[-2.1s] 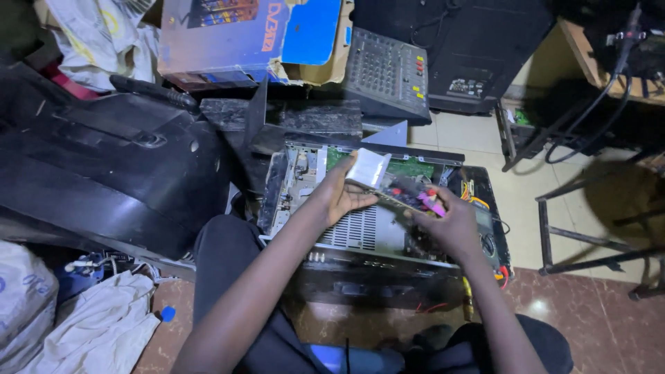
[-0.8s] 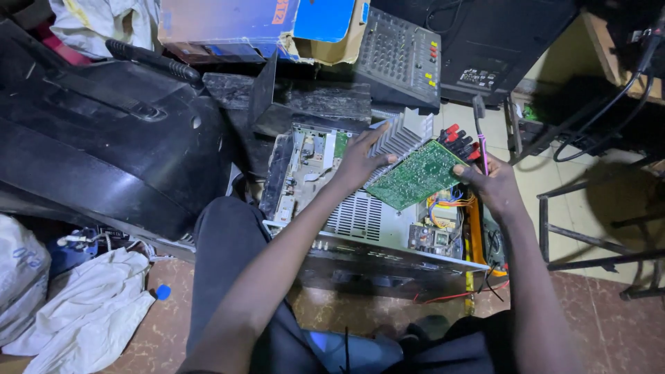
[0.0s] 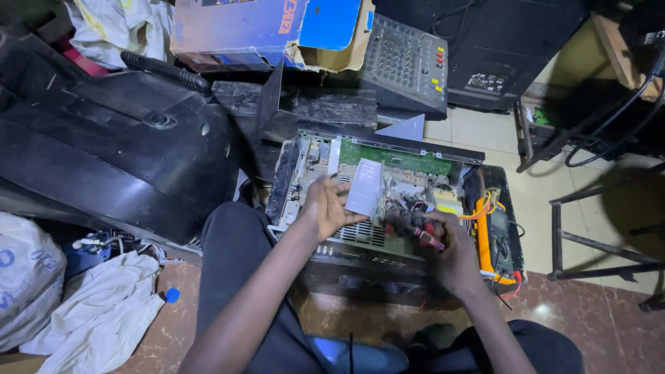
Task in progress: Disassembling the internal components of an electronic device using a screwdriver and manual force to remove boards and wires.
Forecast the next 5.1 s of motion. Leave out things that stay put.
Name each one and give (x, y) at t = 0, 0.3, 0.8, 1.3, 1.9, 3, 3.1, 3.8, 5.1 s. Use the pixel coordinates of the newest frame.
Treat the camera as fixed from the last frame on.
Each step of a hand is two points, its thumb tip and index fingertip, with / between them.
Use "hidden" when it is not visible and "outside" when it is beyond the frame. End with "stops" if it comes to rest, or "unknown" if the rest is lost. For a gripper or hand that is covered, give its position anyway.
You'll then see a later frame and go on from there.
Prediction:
circuit board with heatsink: (390, 203) (386, 203) (384, 197) (384, 193) (380, 193) (382, 195) (380, 190) (384, 201) (383, 205)
pink toothbrush: (428, 238) (415, 248) (414, 227) (402, 192) (393, 192) (393, 192) (385, 199) (397, 198) (417, 178)
left hand: (332, 179)/(353, 184) (367, 188)/(362, 177) (359, 189)/(354, 162) (363, 187)/(351, 159) (366, 194)/(350, 165) (365, 191)/(352, 165) (361, 190)/(351, 164) (360, 193)/(351, 167) (359, 195)/(354, 169)
right hand: (421, 241)/(431, 216) (413, 255)/(417, 233) (425, 234)/(422, 239) (423, 212)/(417, 212) (390, 209)/(392, 198) (392, 203)/(390, 196) (385, 224)/(379, 219) (412, 214)/(407, 197) (417, 198)/(415, 182)

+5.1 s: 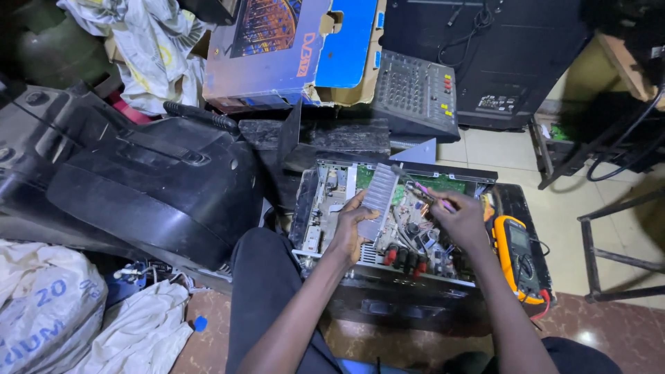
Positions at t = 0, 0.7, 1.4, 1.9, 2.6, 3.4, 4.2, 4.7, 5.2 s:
pink toothbrush: (431, 194) (445, 163) (452, 228) (444, 231) (449, 233) (443, 249) (463, 258) (440, 256) (449, 255)
right hand: (433, 214)/(430, 199) (447, 177)/(445, 166) (457, 237)/(456, 233) (455, 249)/(448, 236) (462, 247)/(457, 241) (447, 262)/(445, 249) (472, 278)/(472, 265) (455, 269)/(442, 258) (473, 267)/(457, 253)

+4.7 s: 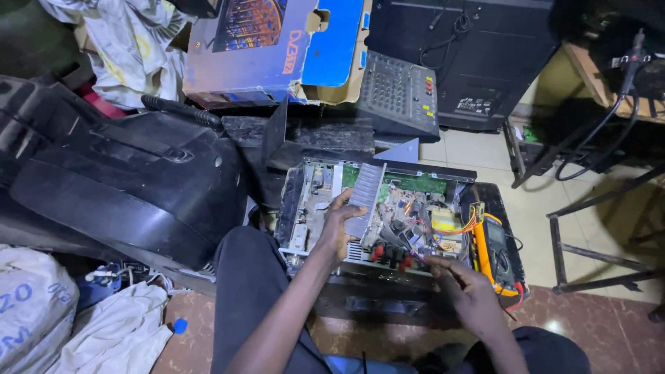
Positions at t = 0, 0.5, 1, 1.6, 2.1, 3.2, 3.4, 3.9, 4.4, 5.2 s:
circuit board with heatsink: (389, 215) (388, 215) (389, 216) (388, 216) (389, 216) (389, 218) (387, 216) (389, 216) (390, 214) (410, 213)
pink toothbrush: (422, 257) (430, 255) (467, 244) (416, 202) (407, 207) (411, 195) (426, 198) (428, 202) (448, 192) (442, 222)
left hand: (363, 211)/(354, 189) (360, 207)/(351, 191) (363, 212)/(353, 193) (364, 212)/(352, 194) (366, 210)/(354, 194) (363, 212)/(354, 194) (364, 211)/(353, 194) (364, 214)/(355, 195) (390, 208)/(370, 182) (398, 178)/(378, 190)
right hand: (436, 269)/(424, 259) (453, 266)/(438, 253) (484, 257)/(475, 242) (434, 214)/(421, 210) (418, 212)/(413, 216) (420, 203)/(411, 202) (436, 201)/(428, 198) (441, 212)/(429, 206) (459, 208)/(453, 195) (422, 253)/(435, 222)

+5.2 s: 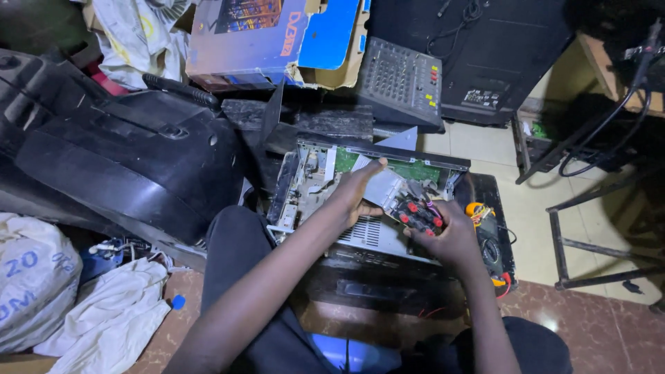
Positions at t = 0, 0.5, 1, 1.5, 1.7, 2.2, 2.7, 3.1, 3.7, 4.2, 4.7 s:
circuit board with heatsink: (400, 195) (406, 180) (421, 189) (387, 201) (381, 199) (384, 196) (383, 198) (380, 195) (381, 197) (381, 196) (375, 197)
pink toothbrush: (431, 206) (458, 147) (480, 198) (418, 222) (396, 239) (450, 219) (415, 218) (448, 247) (417, 268) (423, 255) (408, 264)
left hand: (386, 158)/(370, 172) (382, 202)/(362, 147) (378, 191)/(390, 155) (350, 166)/(372, 181) (379, 211)/(381, 206) (373, 217)/(353, 219) (372, 221)/(369, 216) (373, 217)/(358, 218) (371, 218)/(368, 195) (374, 215)/(369, 189) (370, 214)/(369, 201)
right hand: (410, 235)/(425, 206) (430, 173)/(434, 156) (442, 227)/(458, 195) (386, 238)/(409, 217) (375, 248)/(388, 222) (463, 230)/(464, 226) (428, 236)/(424, 228) (464, 261)/(452, 257) (428, 292)/(422, 268) (436, 272)/(427, 263) (412, 283)/(410, 279)

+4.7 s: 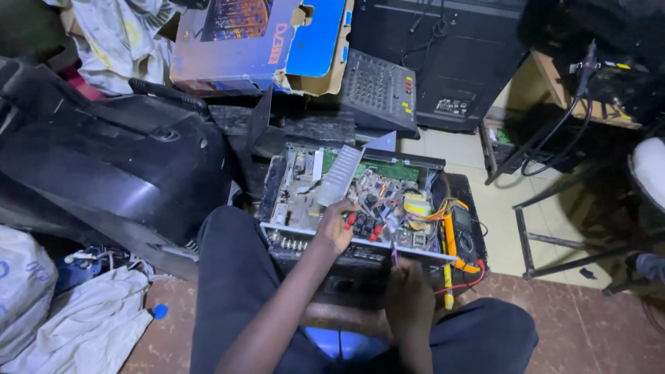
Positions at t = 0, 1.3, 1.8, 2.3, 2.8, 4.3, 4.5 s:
pink toothbrush: (394, 253) (401, 261) (400, 248) (412, 236) (402, 237) (395, 202) (399, 208)
left hand: (359, 208)/(356, 197) (355, 205)/(353, 205) (351, 211)/(350, 204) (355, 213)/(353, 204) (351, 214)/(345, 212) (350, 220)/(346, 218) (352, 220)/(348, 217)
right hand: (398, 270)/(396, 267) (404, 276)/(403, 266) (401, 259)/(403, 253) (418, 250)/(416, 242) (408, 251)/(403, 240) (400, 212)/(394, 203) (406, 220)/(400, 216)

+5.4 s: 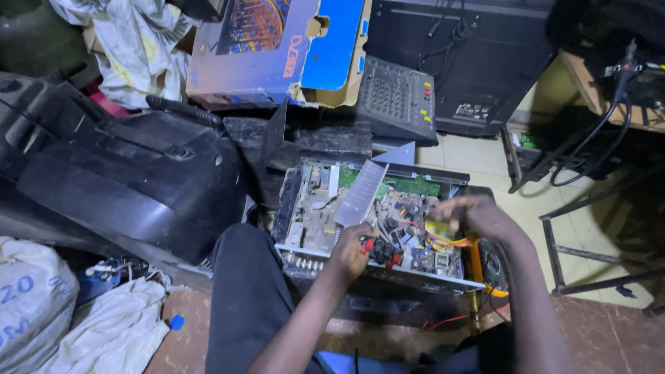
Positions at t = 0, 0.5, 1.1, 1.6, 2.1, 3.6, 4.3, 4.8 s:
pink toothbrush: (428, 213) (415, 202) (407, 200) (399, 199) (424, 202) (458, 227) hidden hidden
orange multimeter: (492, 265) (492, 265) (492, 265) (492, 265) (492, 265) (492, 265) (496, 251) (504, 244)
left hand: (374, 237)/(371, 228) (378, 237)/(375, 222) (381, 241)/(372, 217) (380, 231)/(374, 212) (381, 230)/(376, 213) (378, 234)/(369, 216) (378, 238)/(368, 214) (373, 240)/(364, 219)
right hand: (456, 216)/(437, 210) (425, 209)/(420, 208) (410, 205)/(410, 209) (404, 208)/(405, 213) (433, 203)/(427, 203) (475, 243)/(469, 236) (468, 263)/(502, 250) (481, 259)/(513, 240)

